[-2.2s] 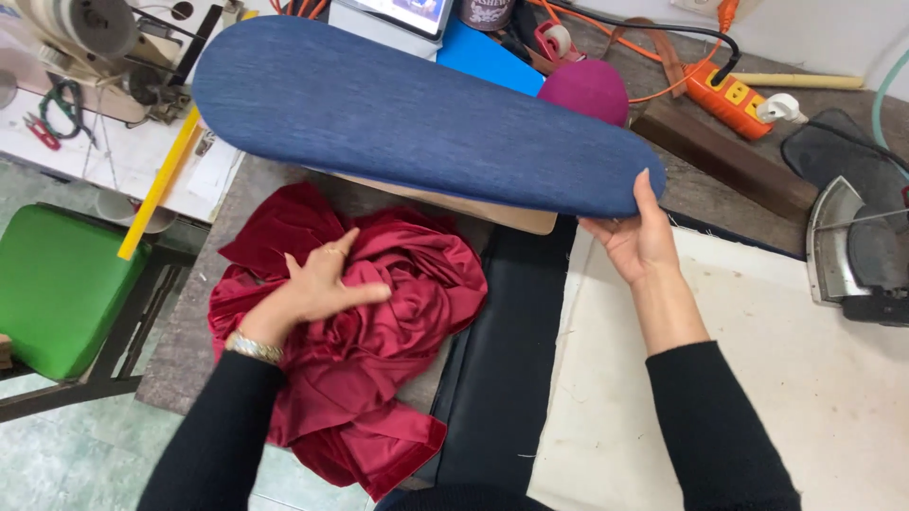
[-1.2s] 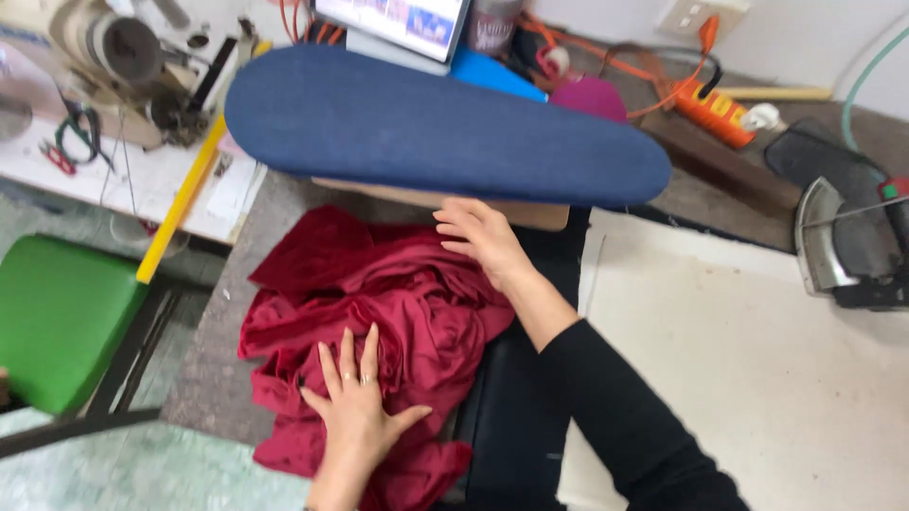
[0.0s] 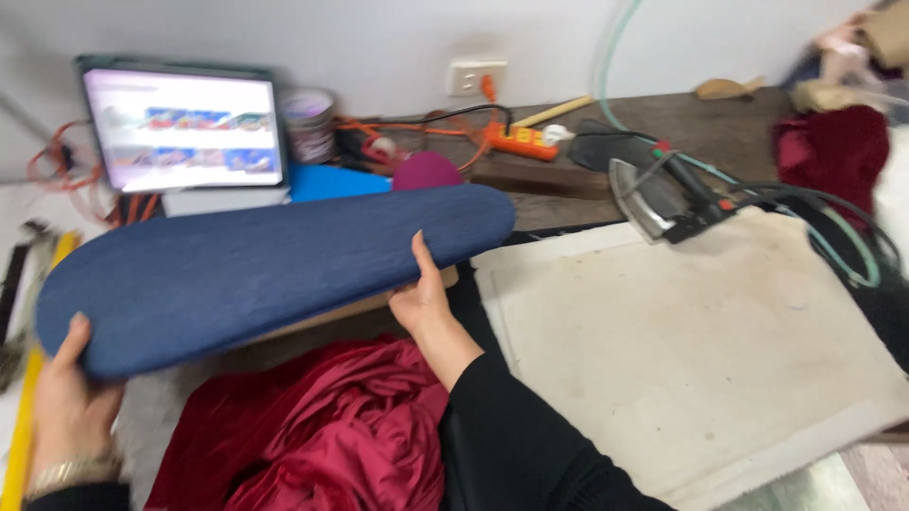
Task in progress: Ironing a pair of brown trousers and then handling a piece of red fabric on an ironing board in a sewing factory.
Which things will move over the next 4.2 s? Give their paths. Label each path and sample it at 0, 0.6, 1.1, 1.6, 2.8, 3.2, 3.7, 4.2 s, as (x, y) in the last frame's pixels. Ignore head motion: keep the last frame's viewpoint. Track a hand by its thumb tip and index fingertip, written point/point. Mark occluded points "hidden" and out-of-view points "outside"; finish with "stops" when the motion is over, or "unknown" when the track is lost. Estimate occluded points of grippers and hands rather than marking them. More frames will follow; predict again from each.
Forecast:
blue padded sleeve board: (270, 277) (683, 329) outside (905, 350) (643, 395) stops
red velvet garment: (313, 433) (313, 433) (313, 433) (313, 433) (313, 433) (330, 476) (406, 400) (449, 392)
left hand: (90, 318)/(79, 305) (425, 475)/(427, 441) outside (801, 413)/(809, 424) outside outside (290, 462)/(248, 470) (181, 408)/(177, 433)
right hand: (420, 236)/(412, 234) (810, 143)/(734, 128) (692, 253)/(675, 275) (672, 312)/(647, 328) (394, 363)/(397, 362) (299, 398)/(287, 390) (587, 219)/(580, 214) (882, 329)/(861, 311)

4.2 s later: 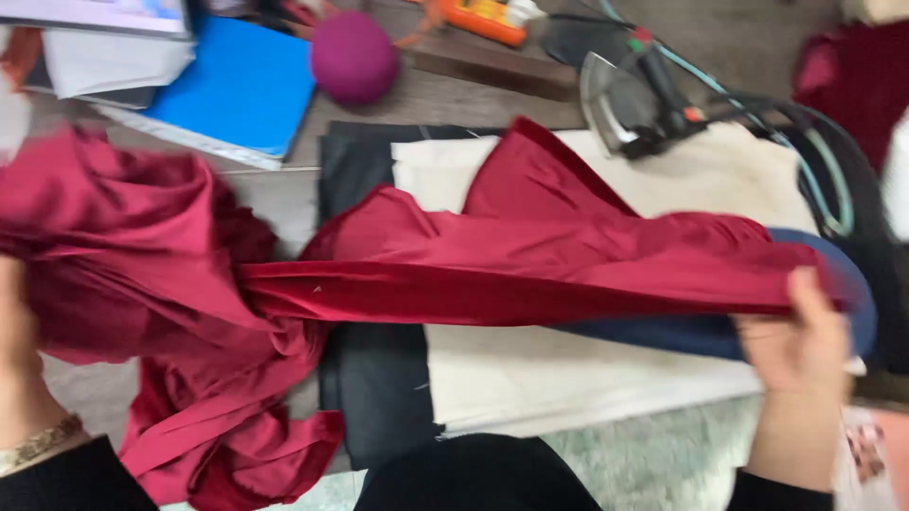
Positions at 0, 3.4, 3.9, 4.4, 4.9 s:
red velvet garment: (341, 284) (506, 213) (486, 234) (485, 239) (476, 245)
left hand: (55, 261)/(66, 287) (359, 175)/(352, 146) (394, 254)/(430, 232) (391, 269)/(408, 246) (367, 280)/(402, 234)
right hand: (802, 269)/(791, 248) outside (879, 301)/(867, 292) (893, 288)/(880, 278) (856, 274)/(863, 264)

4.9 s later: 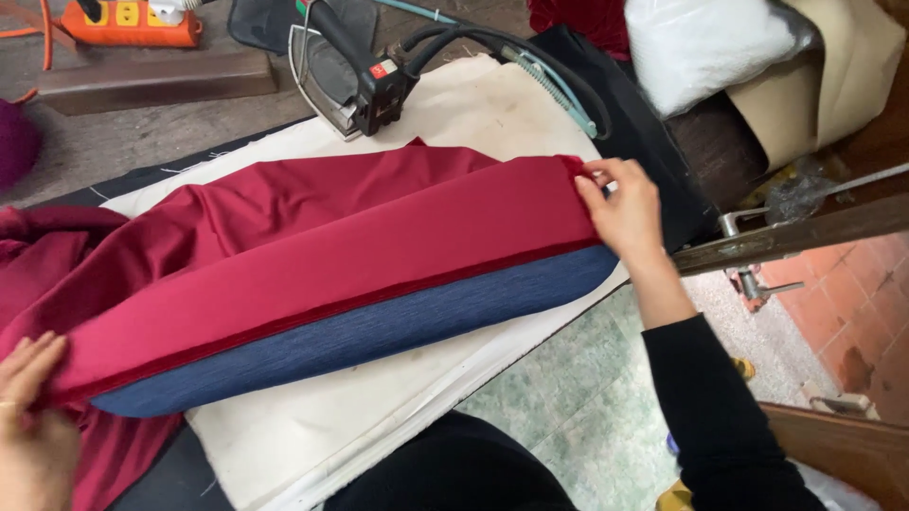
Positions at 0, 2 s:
red velvet garment: (270, 277) (291, 259)
steam iron with black handle: (348, 74) (555, 42)
left hand: (48, 413)/(60, 344) (171, 381)/(184, 358)
right hand: (582, 181)/(585, 169) outside

